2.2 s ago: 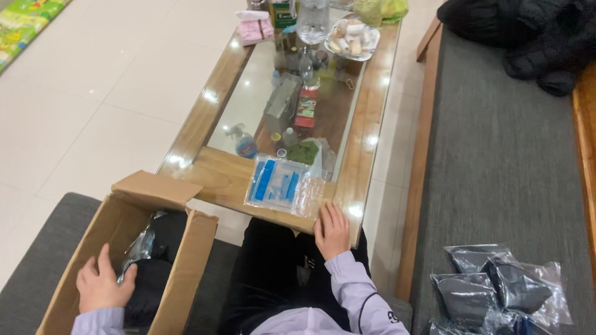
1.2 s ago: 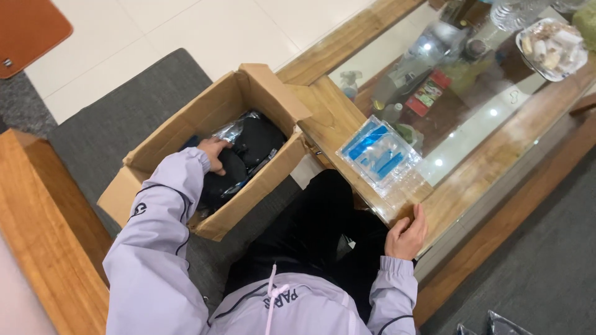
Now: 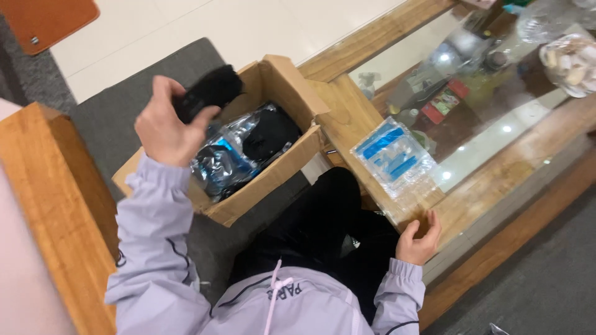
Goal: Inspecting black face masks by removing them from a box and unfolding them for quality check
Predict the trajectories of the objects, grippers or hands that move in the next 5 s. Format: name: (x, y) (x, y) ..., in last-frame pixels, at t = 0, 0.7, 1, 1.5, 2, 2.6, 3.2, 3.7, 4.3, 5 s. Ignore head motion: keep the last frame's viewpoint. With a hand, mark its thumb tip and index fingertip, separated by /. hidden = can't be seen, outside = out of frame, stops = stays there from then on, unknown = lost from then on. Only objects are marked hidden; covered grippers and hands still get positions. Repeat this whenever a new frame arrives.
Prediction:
stack of black face masks: (209, 93) (444, 231) (447, 224) (446, 225) (434, 222) (418, 238) (419, 239) (417, 240) (416, 240) (406, 233)
left hand: (216, 110)/(181, 94) (417, 225)/(442, 206) (417, 222)/(441, 206) (388, 190)/(400, 174) (398, 189)/(404, 158) (389, 221)/(393, 207) (392, 220)/(395, 209) (394, 225)/(394, 212) (393, 225)/(391, 211) (381, 230)/(382, 210)
right hand: (417, 223)/(433, 211) (415, 229)/(433, 218) (419, 226)/(441, 210) (427, 232)/(445, 226) (413, 226)/(429, 221) (396, 232)/(419, 215) (404, 230)/(420, 221) (401, 230)/(415, 224) (400, 229)/(412, 227) (402, 234)/(403, 229)

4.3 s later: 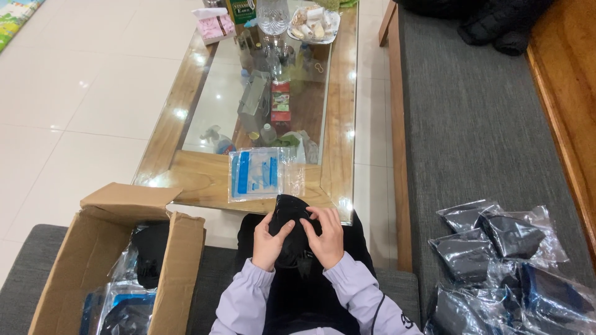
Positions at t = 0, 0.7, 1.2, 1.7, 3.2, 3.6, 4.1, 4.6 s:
stack of black face masks: (292, 224) (289, 226) (293, 227) (284, 233) (256, 228) (252, 229) (245, 227) (251, 228)
clear plastic bags with blue print: (264, 173) (264, 173) (264, 173) (264, 173) (264, 173) (264, 173) (242, 168) (246, 172)
black face mask: hidden (291, 221) (293, 224) (294, 208) (310, 185) (316, 180) stops
left hand: (298, 220)/(289, 211) (297, 230)/(288, 215) (298, 232)/(291, 213) (307, 253)/(299, 220) (269, 247)/(264, 234) (264, 244)/(261, 231) (259, 241)/(256, 224) (263, 244)/(262, 226)
right hand: (303, 218)/(307, 209) (308, 220)/(306, 216) (306, 219)/(308, 214) (313, 207)/(313, 208) (319, 199)/(320, 184) (299, 193)/(299, 180) (253, 192)/(253, 183) (307, 204)/(313, 185)

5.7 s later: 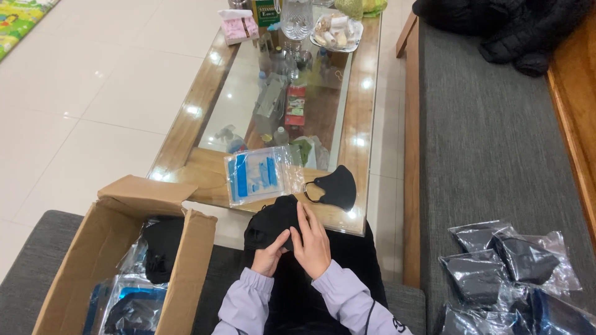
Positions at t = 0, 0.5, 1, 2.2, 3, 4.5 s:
black face mask: hidden hidden hidden (280, 220) (337, 187) (341, 189)
right hand: (293, 227)/(299, 202) (293, 227)/(295, 219) (294, 227)/(294, 222) (303, 219)/(303, 211) (348, 195)/(353, 186) (296, 219)/(298, 208)

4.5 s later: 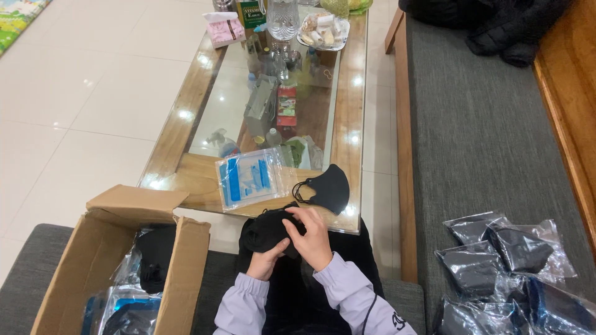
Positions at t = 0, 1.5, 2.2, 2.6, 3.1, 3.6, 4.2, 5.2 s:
black face mask: hidden hidden hidden hidden hidden hidden (272, 227) (328, 191)
left hand: (287, 241)/(282, 224) (275, 234)/(273, 221) (277, 235)/(274, 222) (277, 233)/(272, 218) (278, 231)/(275, 217) (282, 236)/(277, 223) stops
right hand: (286, 221)/(287, 210) (333, 197)/(340, 181) (319, 202)/(323, 184) (296, 216)/(296, 198) (281, 223)/(287, 197) (274, 219)/(278, 221) (290, 227)/(291, 222) (340, 202)/(348, 187)

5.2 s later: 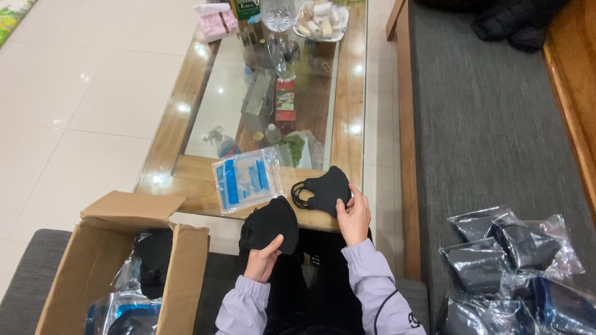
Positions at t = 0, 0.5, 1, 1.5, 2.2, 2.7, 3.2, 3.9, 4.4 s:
black face mask: hidden hidden hidden hidden hidden (277, 232) (328, 195) (322, 193) (324, 188)
left hand: (281, 238)/(276, 223) (284, 234)/(279, 216) (284, 234)/(282, 219) (288, 238)/(284, 220) (294, 243)/(289, 224) (289, 236)/(284, 219) (279, 237)/(272, 221) (279, 233)/(279, 225) (284, 242)/(282, 227)
right hand: (340, 200)/(349, 185) (338, 200)/(341, 186) (339, 202)/(339, 188) (293, 226)/(298, 200) (288, 222)/(287, 213) (298, 229)/(296, 224) (342, 205)/(347, 199) (336, 202)/(347, 185) (320, 208)/(317, 200)

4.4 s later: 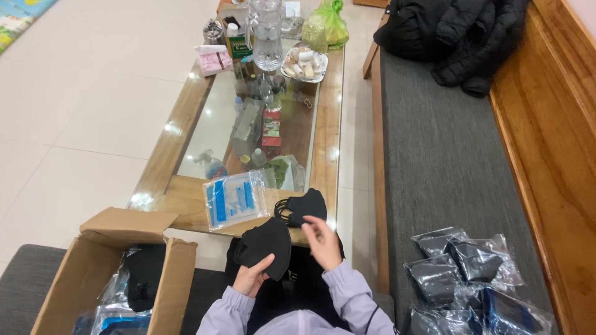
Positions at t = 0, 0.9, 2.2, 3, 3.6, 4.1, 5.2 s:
stack of black face masks: (264, 247) (272, 256) (266, 242) (253, 239) (260, 237) (274, 245) (263, 241)
black face mask: hidden hidden (269, 244) (307, 212) (307, 213) (312, 206) (312, 206)
left hand: (271, 257)/(270, 243) (283, 264)/(276, 246) (283, 254)/(273, 245) (264, 253)/(256, 237) (271, 249)/(267, 239) (284, 258)/(278, 244) (274, 252)/(266, 238)
right hand: (305, 227)/(303, 219) (293, 237)/(296, 237) (287, 250)/(284, 245) (319, 220)/(325, 209) (317, 220)/(320, 208) (298, 219)/(297, 208) (291, 235)/(288, 233)

